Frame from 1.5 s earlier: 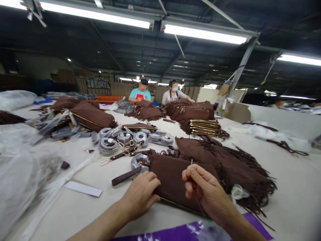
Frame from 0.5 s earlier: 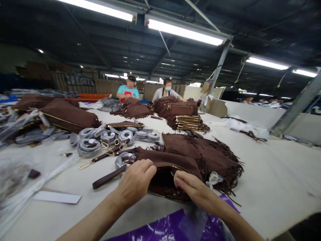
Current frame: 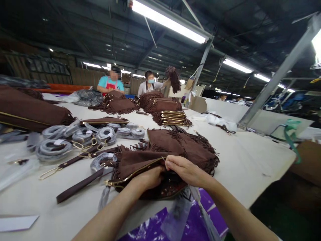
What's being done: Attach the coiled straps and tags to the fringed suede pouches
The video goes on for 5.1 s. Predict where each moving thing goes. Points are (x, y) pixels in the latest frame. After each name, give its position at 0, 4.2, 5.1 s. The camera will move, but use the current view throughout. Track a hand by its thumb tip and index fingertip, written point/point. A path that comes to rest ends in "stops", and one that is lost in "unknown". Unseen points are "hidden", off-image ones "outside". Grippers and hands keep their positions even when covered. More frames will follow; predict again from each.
coiled strap in gray wrap: (104, 164) (94, 150) (131, 168)
left hand: (160, 177)/(169, 174) (105, 132)/(107, 138) (161, 167)/(165, 166)
right hand: (167, 162)/(171, 170) (164, 182)/(166, 188) (168, 175)/(170, 184)

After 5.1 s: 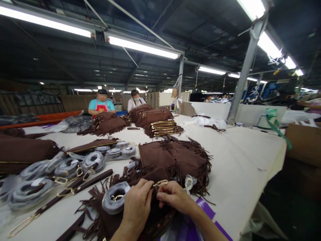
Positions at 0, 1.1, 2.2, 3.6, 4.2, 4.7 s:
brown fringed suede pouch: (139, 204) (132, 208) (132, 208) (122, 216) (147, 209) (143, 206)
coiled strap in gray wrap: (117, 197) (113, 198) (117, 198) (167, 196) outside (139, 209)
left hand: (150, 188)/(155, 185) (150, 180)/(153, 188) (157, 192)/(158, 202) outside/(161, 213) (125, 194)/(126, 203) (122, 201)/(123, 211)
right hand: (157, 197)/(161, 207) (158, 197)/(158, 201) (159, 189)/(160, 195) (174, 199)/(174, 201) outside (138, 227)/(138, 198)

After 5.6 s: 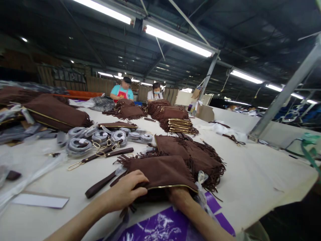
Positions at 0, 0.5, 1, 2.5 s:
left hand: (144, 187)/(150, 186) (109, 209)/(114, 212) (118, 222)/(122, 219) (157, 192)/(154, 196)

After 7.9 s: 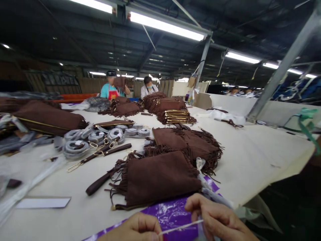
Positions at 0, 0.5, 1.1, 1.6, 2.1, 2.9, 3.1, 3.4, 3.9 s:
brown fringed suede pouch: (158, 179) (158, 179) (155, 178) (148, 171) (142, 168) (139, 174) (138, 176) (138, 174) (136, 173)
kraft paper tag with white string: (181, 228) (181, 226) outside outside (210, 236) hidden hidden hidden hidden
right hand: (204, 215)/outside (202, 208)/(196, 209) (257, 217)/(239, 200) (236, 201)/(233, 208) (185, 205)/(182, 206) (165, 224)/(165, 230) (159, 225)/(157, 234) (145, 225)/(142, 236) (159, 205)/(157, 214)

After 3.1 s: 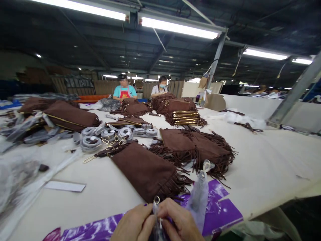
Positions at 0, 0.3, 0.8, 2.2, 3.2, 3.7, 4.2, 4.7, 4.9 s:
brown fringed suede pouch: (144, 171) (144, 170) (143, 169) (142, 164) stops
kraft paper tag with white string: hidden hidden hidden hidden (170, 211) (169, 203) (168, 206) (173, 203) (179, 199)
right hand: (163, 217)/(160, 225) (150, 215)/(147, 225) (164, 200)/(162, 208) (156, 197)/(156, 207) (152, 186)/(152, 192) (152, 179)/(156, 189) (155, 179)/(158, 188) (155, 179)/(158, 184) (163, 183)/(162, 189)

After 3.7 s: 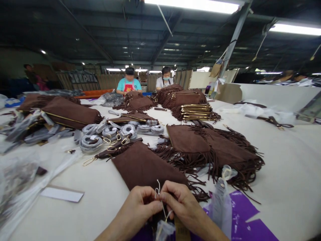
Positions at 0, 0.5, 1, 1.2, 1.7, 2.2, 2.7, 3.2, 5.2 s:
kraft paper tag with white string: (182, 230) (182, 235) (189, 231) (198, 230) (183, 212) (179, 192) (163, 194) (136, 178) hidden
left hand: (162, 206)/(159, 210) (168, 201)/(161, 209) (163, 206)/(161, 209) (159, 203)/(156, 205) (155, 200)/(151, 200) (156, 201)/(151, 203) (162, 196)/(157, 207) (135, 175)/(133, 168) unknown
right hand: (159, 194)/(164, 206) (163, 193)/(168, 207) (164, 194)/(167, 200) (175, 206)/(173, 209) (183, 206)/(173, 187) (179, 187)/(173, 188) (168, 198)/(156, 176) (166, 188)/(159, 179) unknown

